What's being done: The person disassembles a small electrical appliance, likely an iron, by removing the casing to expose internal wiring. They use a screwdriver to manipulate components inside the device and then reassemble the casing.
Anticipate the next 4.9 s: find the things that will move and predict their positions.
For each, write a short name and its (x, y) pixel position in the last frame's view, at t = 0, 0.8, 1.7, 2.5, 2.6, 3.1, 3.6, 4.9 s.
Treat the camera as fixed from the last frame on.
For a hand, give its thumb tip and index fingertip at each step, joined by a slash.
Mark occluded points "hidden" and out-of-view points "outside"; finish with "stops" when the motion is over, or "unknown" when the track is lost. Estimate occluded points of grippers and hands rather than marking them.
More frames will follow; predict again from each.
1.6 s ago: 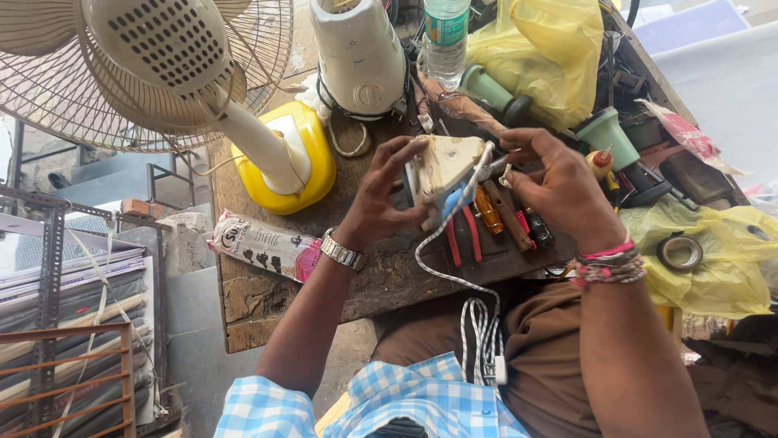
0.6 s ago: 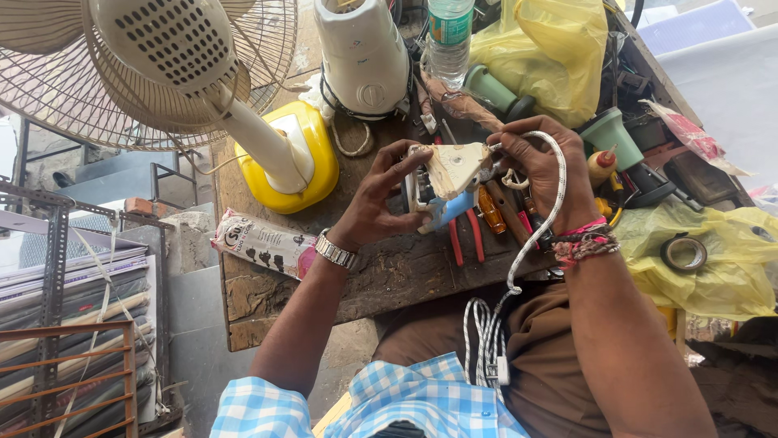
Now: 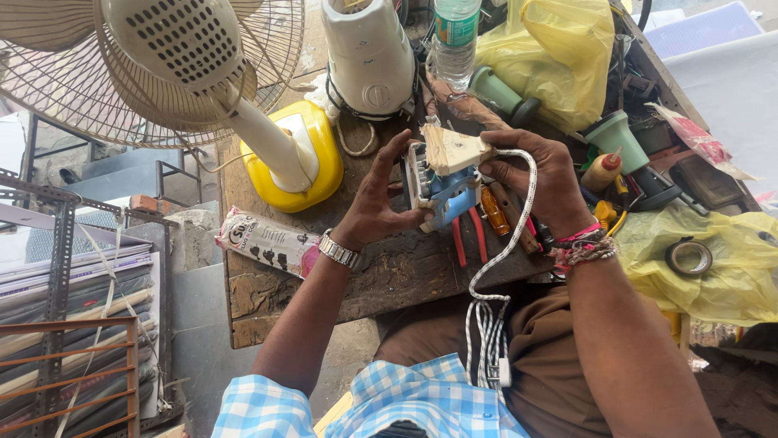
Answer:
blue and white electric iron: (442, 192) (443, 193) (441, 194) (442, 197) (442, 197) (442, 196) (460, 194) (451, 206)
cream triangular iron back cover: (452, 150) (451, 152) (450, 140) (463, 157) (462, 153) (455, 156) (471, 159) (445, 167)
left hand: (428, 221)/(406, 132) (430, 220)/(413, 138) (438, 213)/(450, 154) (441, 194)/(461, 159) (442, 196)/(461, 160) (440, 201)/(458, 169) (466, 217)/(491, 189) (452, 210)/(419, 122)
right hand: (484, 171)/(484, 140) (481, 171)/(483, 143) (477, 165)/(473, 144) (489, 170)/(488, 160) (483, 179)/(481, 169) (523, 136)/(497, 163) (491, 176)/(484, 176) (477, 183)/(473, 158)

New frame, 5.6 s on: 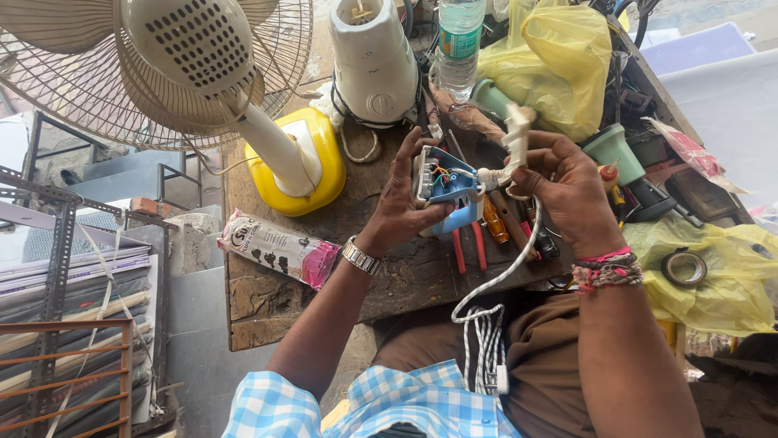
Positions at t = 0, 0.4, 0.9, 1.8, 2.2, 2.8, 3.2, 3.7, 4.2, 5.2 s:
blue and white electric iron: (447, 189) (448, 187) (462, 203) (450, 192) (450, 206) (445, 195) (466, 194) (470, 194) (457, 194) (453, 196)
cream triangular iron back cover: (517, 137) (560, 118) (473, 167) (478, 153) (460, 175) (471, 173) (482, 162) (474, 157) (460, 162) (458, 166)
white braided power cord with plug: (481, 311) (499, 310) (487, 307) (485, 308) (484, 311) (494, 314) (497, 312) (494, 309) stops
left hand: (449, 215)/(418, 128) (449, 213)/(416, 129) (464, 225)/(440, 138) (453, 217)/(426, 135) (451, 218)/(423, 139) (470, 220)/(417, 149) (492, 225)/(440, 153) (502, 215)/(440, 151) (494, 214)/(428, 151) (486, 213)/(434, 159)
right hand: (516, 172)/(519, 139) (549, 151)/(567, 119) (508, 187)/(499, 156) (502, 181)/(503, 157) (494, 197)/(487, 165) (481, 191)/(493, 153) (491, 183)/(488, 148) (486, 174)/(488, 163) (468, 181)/(472, 173) (463, 188)/(464, 179)

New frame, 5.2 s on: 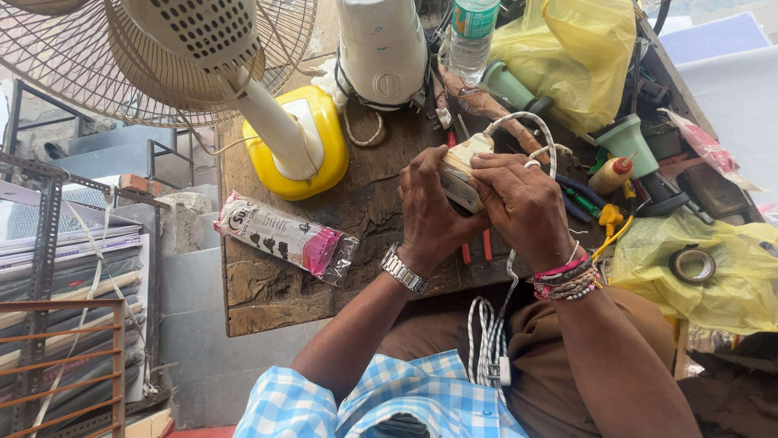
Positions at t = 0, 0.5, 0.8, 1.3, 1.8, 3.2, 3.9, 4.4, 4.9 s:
blue and white electric iron: (461, 189) (460, 191) (458, 187) (457, 183) (446, 191) (451, 190) (449, 192) (441, 193) (421, 200)
cream triangular iron back cover: (468, 157) (469, 160) (467, 160) (470, 159) (449, 158) (450, 157) (452, 159) (444, 164) (425, 168)
left hand: (494, 207)/(443, 148) (492, 210)/(450, 149) (479, 200)/(447, 148) (474, 208)/(453, 141) (442, 189)/(436, 133) (443, 189)/(430, 136) (443, 187)/(436, 142) (427, 192)/(424, 158) (418, 165)/(413, 137)
right hand: (473, 181)/(475, 171) (471, 183)/(473, 172) (466, 198)/(473, 168) (470, 192)/(487, 155) (464, 187)/(473, 148) (469, 179)/(472, 153) (454, 201)/(474, 160) (458, 189)/(464, 166) (438, 192)/(448, 170)

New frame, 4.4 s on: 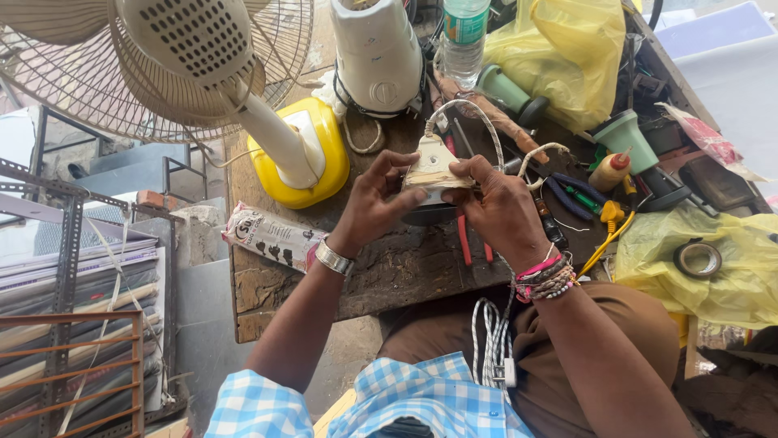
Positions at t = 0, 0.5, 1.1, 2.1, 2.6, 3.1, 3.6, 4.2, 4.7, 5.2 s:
blue and white electric iron: (434, 195) (416, 203) (420, 213) (403, 174) (401, 173) (415, 184) (419, 187) (421, 191) (421, 186) (409, 178)
cream triangular iron back cover: (435, 167) (418, 172) (421, 188) (427, 201) (424, 204) (425, 223) (428, 226) (425, 231) (421, 228) (428, 212)
white braided power cord with plug: (498, 311) (488, 315) (494, 314) (491, 318) (486, 317) (497, 313) (499, 309) (497, 313) (495, 319) (482, 318)
left hand: (421, 195)/(417, 162) (410, 169)/(406, 142) (416, 178)/(409, 148) (433, 213)/(394, 170) (425, 213)/(389, 170) (418, 228)/(403, 169) (422, 235)/(406, 172) (429, 237)/(408, 174) (421, 231)/(406, 176) (432, 220)/(397, 174)
right hand: (450, 190)/(454, 167) (430, 194)/(439, 173) (441, 207)/(435, 189) (418, 215)/(438, 191) (414, 205)/(428, 185) (434, 197)/(430, 193) (425, 204)/(416, 199) (421, 211)/(417, 210) (413, 228)/(426, 212) (414, 218)/(440, 196)

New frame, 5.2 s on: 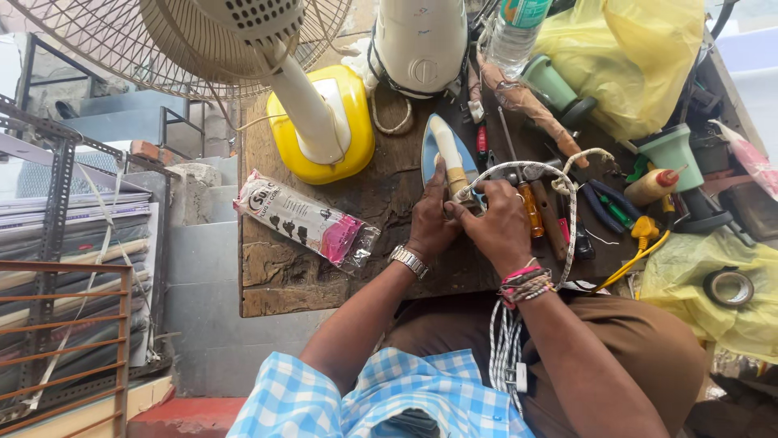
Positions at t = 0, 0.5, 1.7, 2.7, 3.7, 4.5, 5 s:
blue and white electric iron: (449, 163) (448, 159) (455, 167) (473, 192) (468, 174) stops
cream triangular iron back cover: (463, 202) hidden (472, 206) (483, 161) (474, 133) (476, 130) (472, 140)
white braided power cord with plug: (507, 320) (507, 321) (512, 320) (524, 335) (523, 321) stops
left hand: (465, 210)/(436, 157) (453, 201)/(436, 156) (463, 215)/(438, 152) (484, 138)/(473, 104) (468, 166)/(468, 109) (466, 163)/(472, 123) (459, 157)/(465, 127)
right hand: (448, 207)/(479, 186) (448, 200)/(469, 187) (490, 216)/(491, 183) (485, 208)/(506, 143) (477, 173)/(484, 129) (487, 152)/(494, 125) (464, 183)/(485, 135)

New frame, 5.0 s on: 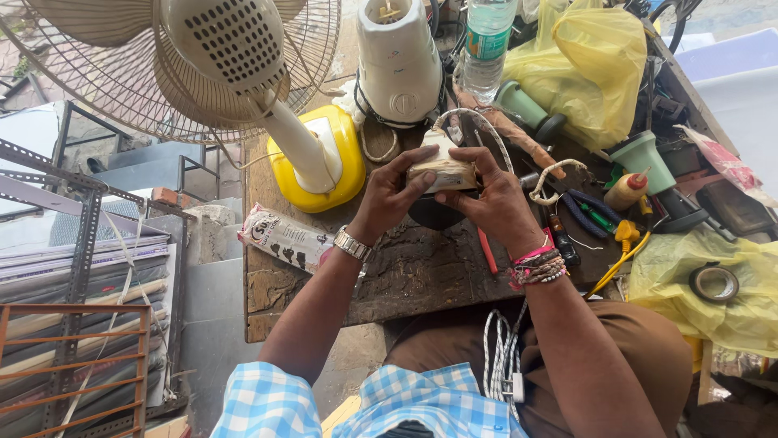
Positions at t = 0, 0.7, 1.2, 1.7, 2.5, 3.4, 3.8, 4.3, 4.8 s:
blue and white electric iron: (440, 195) (442, 197) (440, 197) (439, 210) (450, 227) stops
cream triangular iron back cover: (441, 162) (438, 164) (438, 163) (437, 184) (464, 237) (455, 231) stops
left hand: (432, 177)/(435, 151) (432, 191)/(437, 160) (432, 185)/(433, 160) (429, 208)/(434, 182) (455, 253)/(440, 195) (446, 242)/(440, 202) (448, 243)/(436, 199) (446, 242)/(437, 195) (466, 268)/(429, 190)
right hand: (438, 200)/(452, 156) (455, 177)/(453, 163) (452, 184)/(450, 163) (456, 212)/(454, 188) (487, 270)/(480, 247) (464, 264)/(472, 212) (467, 261)/(473, 211) (467, 259)/(476, 221) (474, 266)/(478, 224)

